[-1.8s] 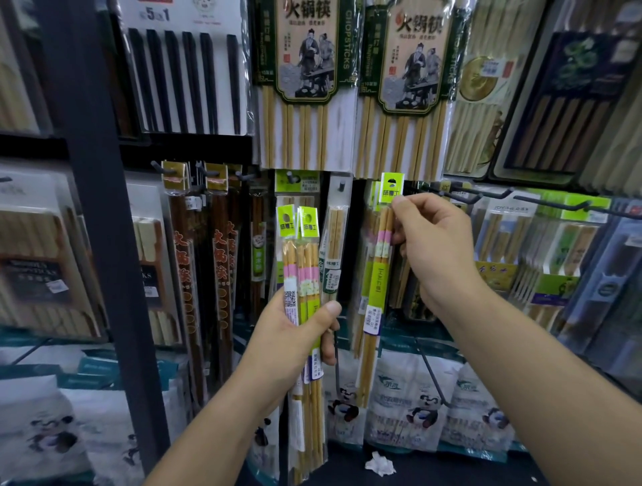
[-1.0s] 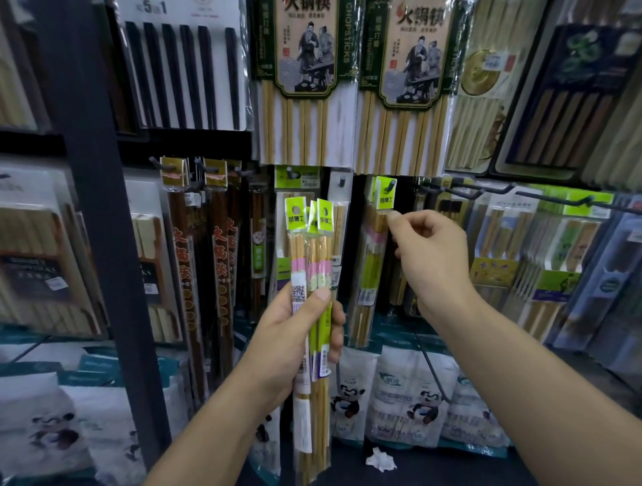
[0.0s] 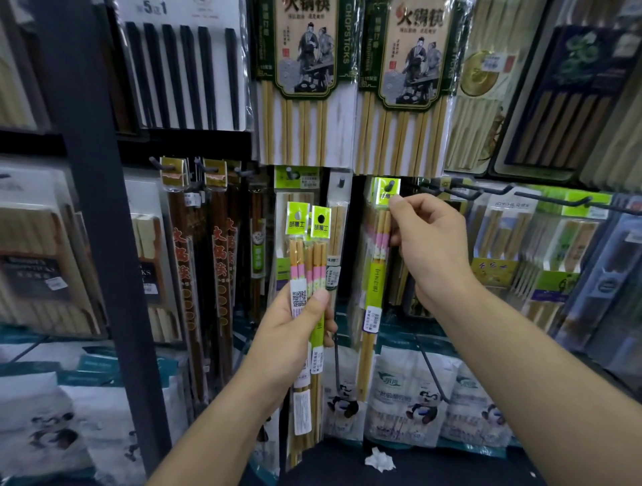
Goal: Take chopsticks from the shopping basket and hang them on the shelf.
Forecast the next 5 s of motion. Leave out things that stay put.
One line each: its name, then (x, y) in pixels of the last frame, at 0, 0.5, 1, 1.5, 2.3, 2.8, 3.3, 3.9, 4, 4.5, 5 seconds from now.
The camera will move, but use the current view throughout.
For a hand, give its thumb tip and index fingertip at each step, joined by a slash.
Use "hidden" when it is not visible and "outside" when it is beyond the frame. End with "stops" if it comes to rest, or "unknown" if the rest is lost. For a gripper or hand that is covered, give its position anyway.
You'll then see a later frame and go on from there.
chopstick pack with lime tag: (374, 288) (374, 272) (374, 272) hidden hidden hidden hidden hidden hidden hidden hidden
chopstick pack with lime tag: (317, 326) (325, 325) (349, 302) (383, 291) (370, 275) hidden hidden hidden hidden hidden hidden
chopstick pack with lime tag: hidden hidden (314, 326) (315, 321) (334, 321) (369, 286) (380, 283) (370, 277) (370, 277) (370, 277) hidden
chopstick pack with lime tag and QR label: (300, 329) (306, 325) (300, 324) (300, 328) (320, 321) (316, 309) (318, 311) (334, 318) (335, 320) (345, 292) (373, 287)
left hand: (322, 291)/(331, 295) (332, 294)/(338, 293) (320, 289)/(335, 304) (327, 289)/(336, 303) (333, 295)/(348, 286) (320, 295)/(333, 294) (327, 296)/(338, 293) (347, 311)/(351, 303) (348, 310)/(351, 302) (318, 285)/(339, 290) (318, 286)/(337, 288)
right hand: (393, 197)/(385, 213) (363, 228)/(363, 236) (365, 226)/(363, 229) (395, 195)/(382, 217) (354, 229)/(349, 239) (397, 196)/(383, 213) (394, 196)/(381, 214) (349, 231)/(343, 240) (354, 229)/(349, 242) (386, 204)/(374, 221) (395, 193)/(390, 219)

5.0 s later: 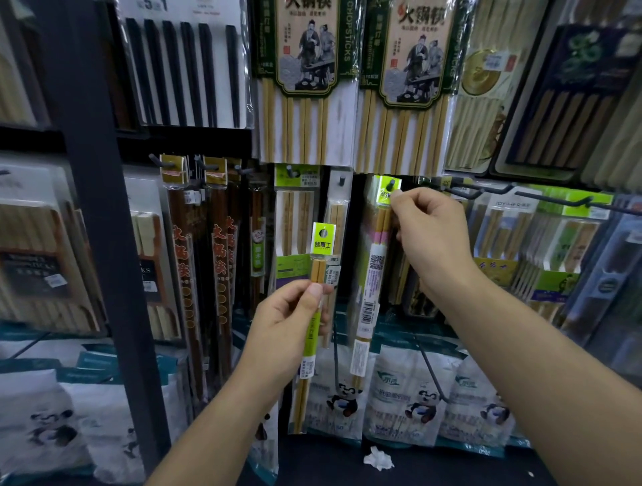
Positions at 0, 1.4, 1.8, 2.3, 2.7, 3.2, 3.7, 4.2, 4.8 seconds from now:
chopstick pack with lime tag: (312, 329) (374, 270) (369, 272) (363, 254) (364, 256) (360, 252) hidden hidden hidden
left hand: (317, 285)/(336, 287) (381, 250)/(372, 252) (382, 228)/(366, 212) (370, 216)/(364, 210) (372, 227)/(353, 221) (283, 467)/(286, 458) outside outside outside
right hand: (396, 192)/(390, 218) (394, 204)/(391, 224) (377, 256)/(382, 225) (366, 255)/(374, 225) (377, 262)/(381, 233) outside outside outside outside

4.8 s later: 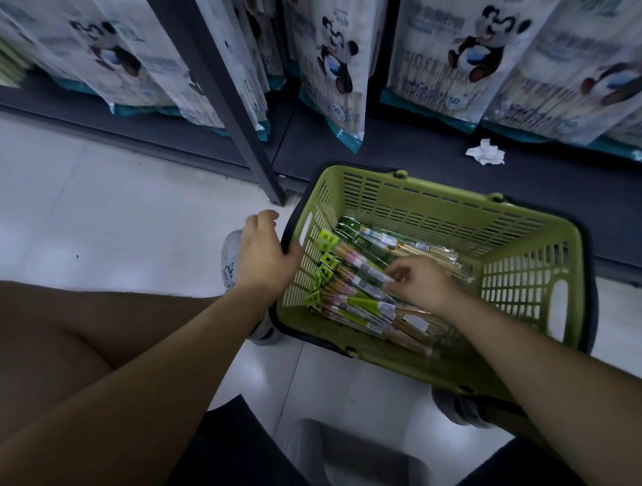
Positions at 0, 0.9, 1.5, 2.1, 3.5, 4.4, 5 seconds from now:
bunch of lime-tagged chopstick packs: (379, 276) (330, 227) (294, 235) (293, 234) (284, 228) (290, 231) (304, 238)
left hand: (297, 239)/(279, 218) (324, 218)/(332, 222) (294, 211)/(297, 218) (291, 217)/(296, 217) (296, 214)/(290, 217) (305, 213)/(300, 215) (317, 221)/(319, 222)
right hand: (382, 286)/(384, 276) (371, 295)/(379, 285) (373, 321)/(375, 289) (379, 313)/(380, 300) (365, 317)/(372, 297) (372, 290)/(374, 297) (333, 231)/(327, 224)

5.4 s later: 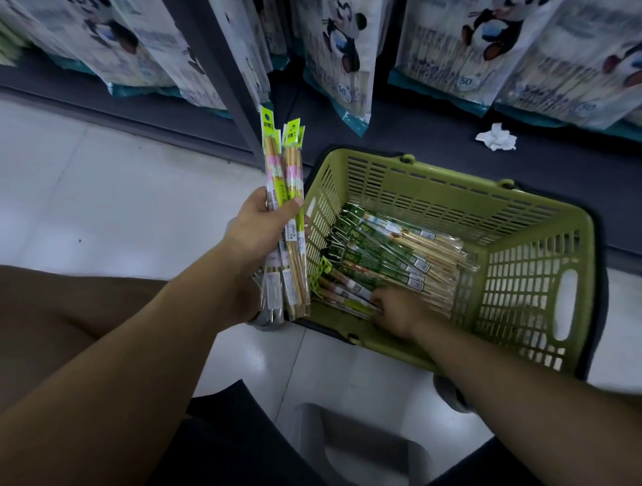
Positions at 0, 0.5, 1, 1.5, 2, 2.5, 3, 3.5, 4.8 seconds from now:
bunch of lime-tagged chopstick packs: (284, 215) (285, 216) (301, 217) (318, 219) (280, 215) (282, 213) (283, 213) (283, 213) (356, 205)
left hand: (299, 197)/(294, 197) (298, 199)/(293, 198) (312, 198)/(308, 200) (327, 210)/(326, 204) (300, 204)/(288, 197) (304, 204)/(290, 196) (304, 205)/(290, 197) (304, 205)/(291, 196) (384, 183)/(381, 166)
right hand: (371, 317)/(372, 307) (374, 310)/(376, 309) (366, 227)/(370, 229) (324, 232)/(327, 236) (369, 306)/(369, 292) (376, 314)/(374, 309) (374, 316)/(375, 317) (369, 322)/(379, 320) (376, 198)/(389, 180)

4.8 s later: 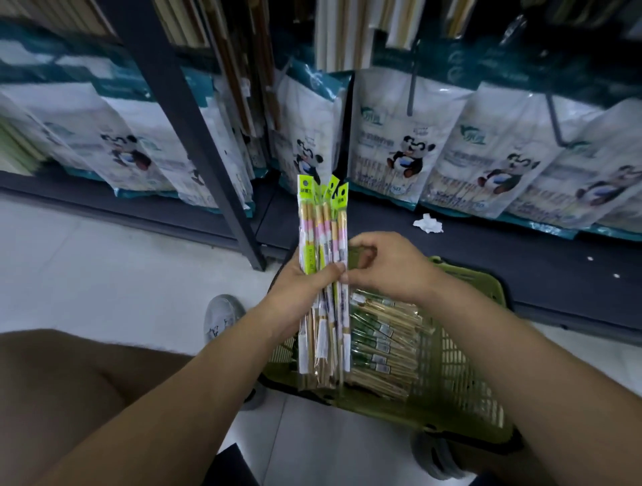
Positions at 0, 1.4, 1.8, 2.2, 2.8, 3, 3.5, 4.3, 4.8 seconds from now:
bunch of lime-tagged chopstick packs: (323, 281) outside outside outside outside outside outside outside outside
left hand: (341, 263)/(339, 251) outside outside outside outside outside outside outside outside

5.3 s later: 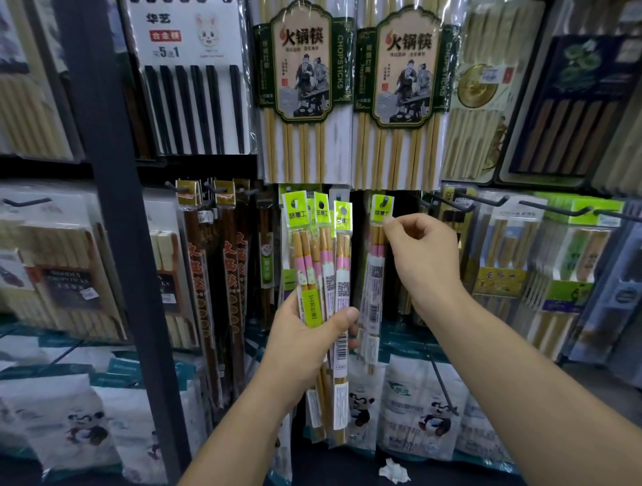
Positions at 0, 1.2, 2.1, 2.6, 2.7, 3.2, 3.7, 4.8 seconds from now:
chopstick pack with lime tag and QR label: (342, 321) (376, 295) hidden hidden hidden hidden hidden hidden
chopstick pack with lime tag and QR label: hidden (333, 311) (374, 302) (385, 292) (378, 284) hidden hidden hidden
chopstick pack with lime tag: hidden hidden (331, 327) (336, 327) (338, 328) (365, 312) (385, 298) (377, 291)
chopstick pack with lime tag and QR label: hidden hidden hidden hidden hidden hidden (323, 321) (356, 321)
left hand: (357, 310)/(344, 297) (352, 311)/(342, 301) (332, 293)/(333, 298) (338, 301)/(336, 300) (341, 304)/(341, 299) (339, 300)/(344, 302) (338, 294)/(337, 317) (345, 296)/(355, 296)
right hand: (388, 216)/(383, 227) (388, 213)/(380, 237) (391, 209)/(375, 235) (387, 215)/(380, 240) (392, 218)/(389, 237) (383, 217)/(372, 232) (396, 206)/(383, 224) (370, 226)/(362, 241)

